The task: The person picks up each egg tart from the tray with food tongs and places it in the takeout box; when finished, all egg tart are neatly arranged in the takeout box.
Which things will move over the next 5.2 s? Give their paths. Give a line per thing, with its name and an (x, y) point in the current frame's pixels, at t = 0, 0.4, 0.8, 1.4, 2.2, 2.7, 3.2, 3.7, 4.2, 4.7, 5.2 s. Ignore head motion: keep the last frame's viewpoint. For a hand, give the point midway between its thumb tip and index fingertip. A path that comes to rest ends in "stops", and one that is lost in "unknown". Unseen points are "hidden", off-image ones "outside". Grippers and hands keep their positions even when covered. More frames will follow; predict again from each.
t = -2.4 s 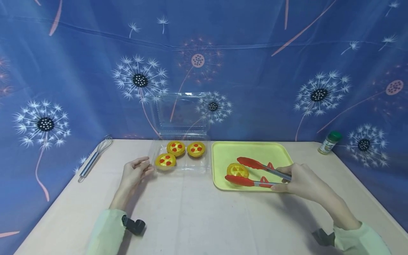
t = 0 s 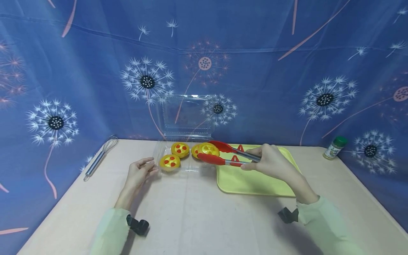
red-tipped metal food tongs: (236, 157) (223, 158) (218, 159) (217, 158) (216, 157) (216, 156) (220, 158) (247, 163) (293, 176) (346, 192) (361, 200)
egg tart with yellow fruit topping: (208, 151) (197, 154) (194, 157) (193, 158) (193, 159) (193, 163) stops
right hand: (247, 161) (232, 167) (227, 165) (224, 164) (224, 163) (225, 158) (230, 165) (259, 167) (307, 181) (359, 196) (381, 206)

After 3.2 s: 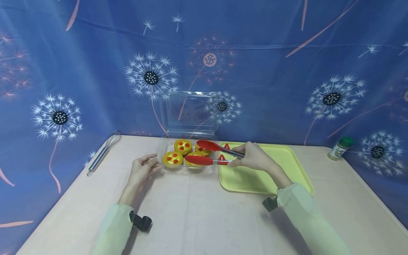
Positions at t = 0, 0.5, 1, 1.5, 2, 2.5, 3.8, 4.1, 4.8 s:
red-tipped metal food tongs: (223, 157) (251, 162) (298, 176) (351, 194) (366, 202) (366, 203) hidden (358, 206) (358, 206)
left hand: (159, 158) (158, 158) (157, 159) (157, 159) (157, 159) (157, 159) (158, 158) (158, 158) (156, 149)
right hand: (233, 163) (264, 166) (312, 182) (364, 198) (387, 208) (383, 209) unknown

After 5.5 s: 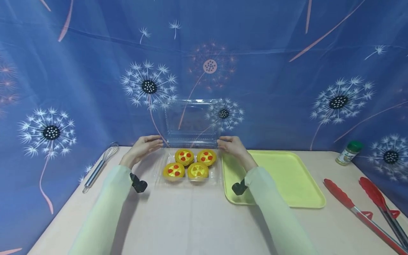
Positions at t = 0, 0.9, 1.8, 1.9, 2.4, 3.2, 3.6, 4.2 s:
clear plastic hinged takeout box: (192, 150) (192, 149) (190, 156) (190, 157) stops
left hand: (162, 139) (169, 141) (167, 141) (164, 141) (169, 141) (160, 158) (157, 173) (161, 171)
right hand: (223, 140) (218, 141) (221, 141) (223, 142) (221, 143) (225, 155) (224, 173) (222, 174)

